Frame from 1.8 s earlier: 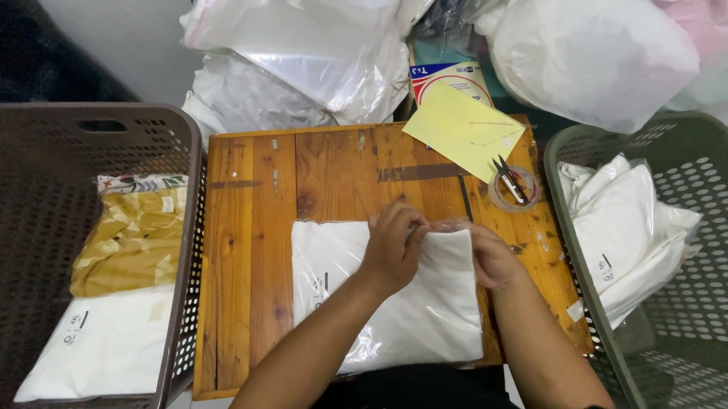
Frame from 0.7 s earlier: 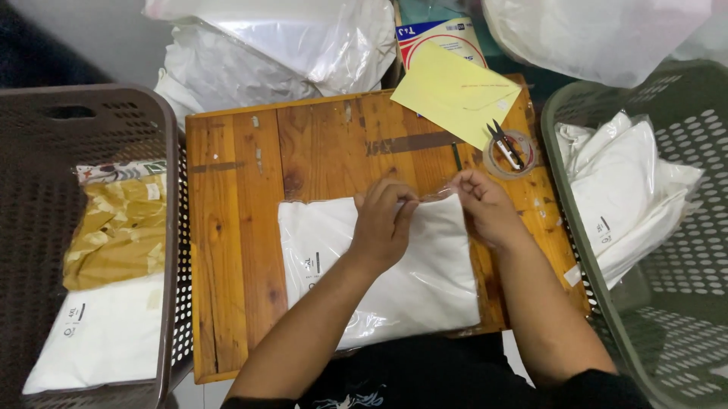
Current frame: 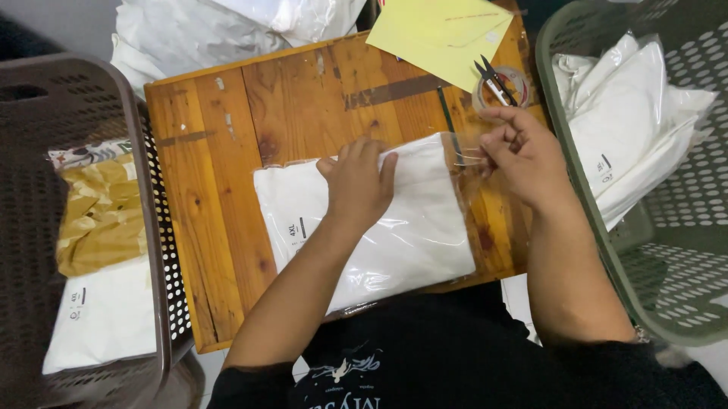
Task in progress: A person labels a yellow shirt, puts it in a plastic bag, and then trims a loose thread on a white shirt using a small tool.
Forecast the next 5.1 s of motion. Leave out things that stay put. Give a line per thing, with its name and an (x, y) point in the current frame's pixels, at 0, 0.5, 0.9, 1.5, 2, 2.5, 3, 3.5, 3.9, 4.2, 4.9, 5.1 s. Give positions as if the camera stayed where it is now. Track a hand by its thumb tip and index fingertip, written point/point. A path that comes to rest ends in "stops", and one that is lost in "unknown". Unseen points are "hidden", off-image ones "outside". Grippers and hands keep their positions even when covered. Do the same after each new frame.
folded white T-shirt: (370, 224) (365, 224) (362, 226) (355, 217) (346, 213) (346, 213) (346, 213) (346, 215) (368, 210) (388, 209) (380, 210) (374, 209)
clear plastic bag: (375, 222) (370, 223) (367, 224) (359, 217) (358, 210) (357, 210) (353, 213) (350, 214) (334, 217) (279, 227) (282, 237) (286, 235)
left hand: (395, 155)/(384, 151) (376, 149)/(378, 155) (334, 182)/(322, 145) (257, 252)/(259, 269) (255, 238)/(254, 246) (244, 243)/(255, 243) (249, 244)/(251, 246) (247, 244)/(254, 246) (219, 242)/(227, 245) (159, 251)/(165, 255) (271, 303)/(265, 309) (239, 288)/(226, 286)
right hand: (486, 139)/(486, 113) (466, 201)/(456, 193) (457, 205)/(452, 208) (466, 204)/(465, 199) (484, 196)/(472, 186) (470, 197)/(454, 197) (436, 194)/(439, 178) (423, 199)/(432, 198) (453, 197)/(462, 204) (470, 194)/(484, 202) (317, 145)/(330, 145) (372, 177)/(369, 152)

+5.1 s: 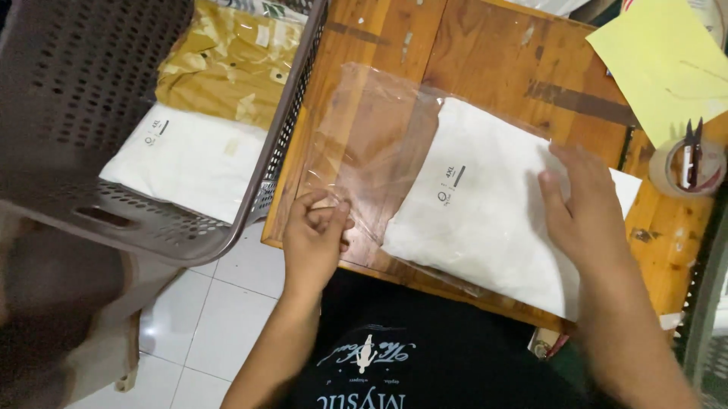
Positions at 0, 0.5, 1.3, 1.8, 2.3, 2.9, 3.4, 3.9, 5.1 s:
folded white T-shirt: (506, 204) (506, 203) (488, 205) (488, 205) (488, 205) (488, 205) (486, 208) (503, 209) (473, 191)
clear plastic bag: (415, 182) (339, 141) (478, 144) (637, 241) outside outside (702, 357) hidden hidden
left hand: (348, 206)/(329, 196) (266, 166)/(258, 161) (406, 105)/(389, 83) (556, 203)/(568, 170) outside (678, 258)/(696, 237) (442, 167)/(441, 134) (420, 163)/(428, 151) (406, 172)/(379, 141)
right hand: (546, 175)/(549, 149) (534, 232)/(559, 194) (637, 219)/(650, 184) (706, 311)/(709, 303) outside outside (657, 351)/(717, 320) (609, 266)/(668, 240) (529, 320)/(526, 331)

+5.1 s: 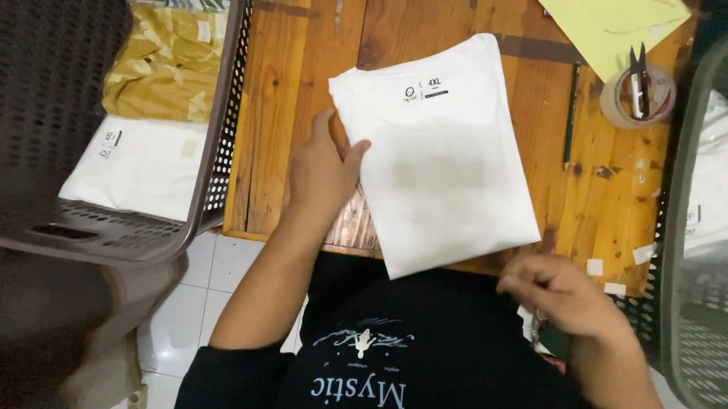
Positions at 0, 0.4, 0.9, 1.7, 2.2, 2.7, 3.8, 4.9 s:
folded white T-shirt: (440, 157) (432, 158) (429, 166) (427, 171) (429, 171) (426, 170) (425, 170) (429, 164)
black thread snips: (638, 83) (638, 83) (638, 83) (638, 83) (638, 83) (638, 83) (638, 83) (676, 48)
left hand: (362, 143)/(331, 116) (371, 146)/(347, 115) (381, 77)/(360, 57) (413, 71)/(434, 52) (414, 73)/(427, 55) (392, 57)/(397, 41) (361, 43)/(387, 37) (396, 50)/(414, 39)
right hand: (506, 272)/(505, 284) (491, 222)/(513, 194) (515, 103)/(529, 81) (499, 62)/(499, 42) (472, 65)/(468, 27) (494, 63)/(500, 61) (526, 56)/(512, 54) (657, 58)/(682, 29)

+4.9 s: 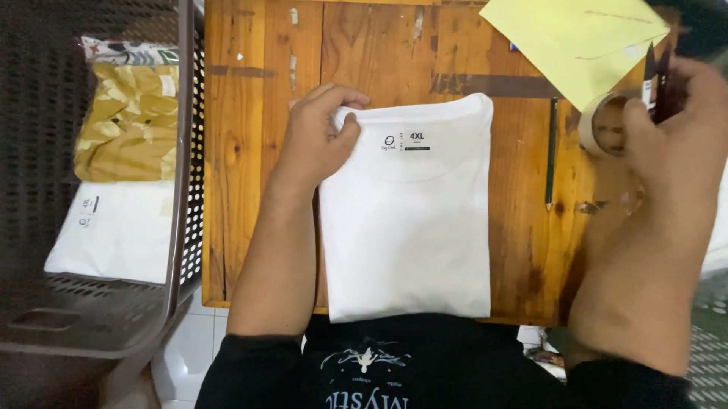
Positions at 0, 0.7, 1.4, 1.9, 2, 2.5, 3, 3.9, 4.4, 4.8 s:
folded white T-shirt: (406, 210) (404, 198) (400, 177) (403, 184) (402, 191) (396, 194) (401, 196) (397, 188) stops
black thread snips: (655, 82) (433, 133) (436, 123) (435, 113) (440, 114) (410, 158) (379, 226) (389, 249) (388, 249) (429, 228)
left hand: (350, 118)/(367, 106) (357, 104)/(369, 106) (360, 111)/(330, 92) (327, 120)/(331, 96) (320, 122)/(333, 99) (312, 127)/(331, 92) (316, 134)/(337, 102) (302, 144)/(300, 122) (307, 143)/(305, 120) (355, 135)/(367, 110)
right hand: (633, 98)/(658, 69) (438, 137)/(417, 105) (427, 114)/(419, 102) (433, 108)/(425, 95) (422, 114)/(424, 97) (392, 156)/(398, 129) (400, 211)/(390, 203) (388, 259)/(383, 201) (383, 259)/(384, 198) (460, 218)/(423, 188)

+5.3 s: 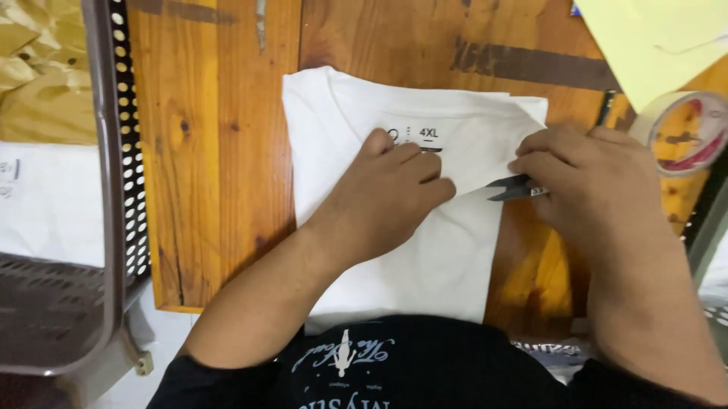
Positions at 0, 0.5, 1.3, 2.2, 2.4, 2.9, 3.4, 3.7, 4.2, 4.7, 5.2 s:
folded white T-shirt: (404, 199) (396, 215) (393, 224) (395, 219) (397, 217) (395, 220) (394, 237) (400, 231) (414, 190) (419, 191) (420, 192)
black thread snips: (518, 187) (566, 199) (575, 152) (594, 132) (596, 133) (601, 140) (598, 140) (457, 143) (478, 121) (473, 132) (473, 133)
left hand: (404, 182)/(423, 201) (412, 223)/(433, 220) (408, 262)/(428, 225) (429, 161)/(468, 117) (429, 164)/(455, 107) (429, 175)/(442, 111) (362, 139)/(389, 106) (380, 153)/(406, 114) (388, 135)/(406, 115) (403, 129)/(410, 122) (416, 142)/(414, 127)
right hand: (549, 169)/(516, 165) (537, 180)/(531, 168) (531, 130)/(546, 115) (545, 127)/(551, 123) (561, 134)/(567, 138) (575, 147)/(580, 146) (551, 112)/(558, 106) (421, 144)/(405, 105) (440, 117)/(431, 112) (417, 144)/(417, 127) (416, 148)/(418, 130)

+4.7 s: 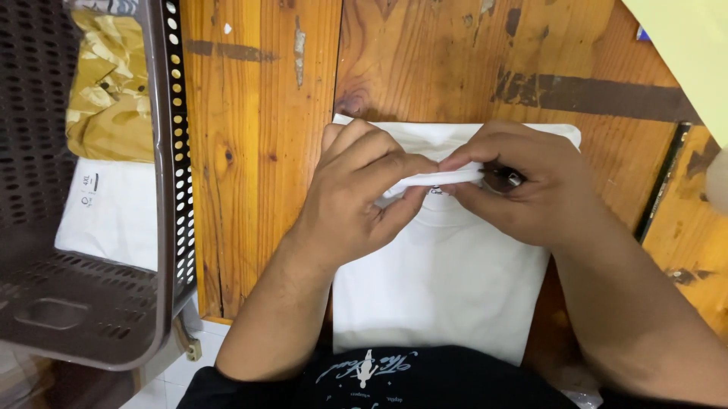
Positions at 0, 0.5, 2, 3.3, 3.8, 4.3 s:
black thread snips: (507, 177) (507, 178) (499, 189) (515, 197) (511, 211) (525, 201)
left hand: (429, 175)/(436, 169) (441, 191)/(439, 175) (435, 178)/(439, 171) (444, 202)/(433, 191) (440, 210)/(439, 199) (454, 215)/(444, 200)
right hand: (445, 185)/(445, 169) (443, 191)/(446, 173) (479, 207)/(489, 158) (486, 205)/(506, 170) (457, 212)/(464, 197) (465, 217)/(484, 173)

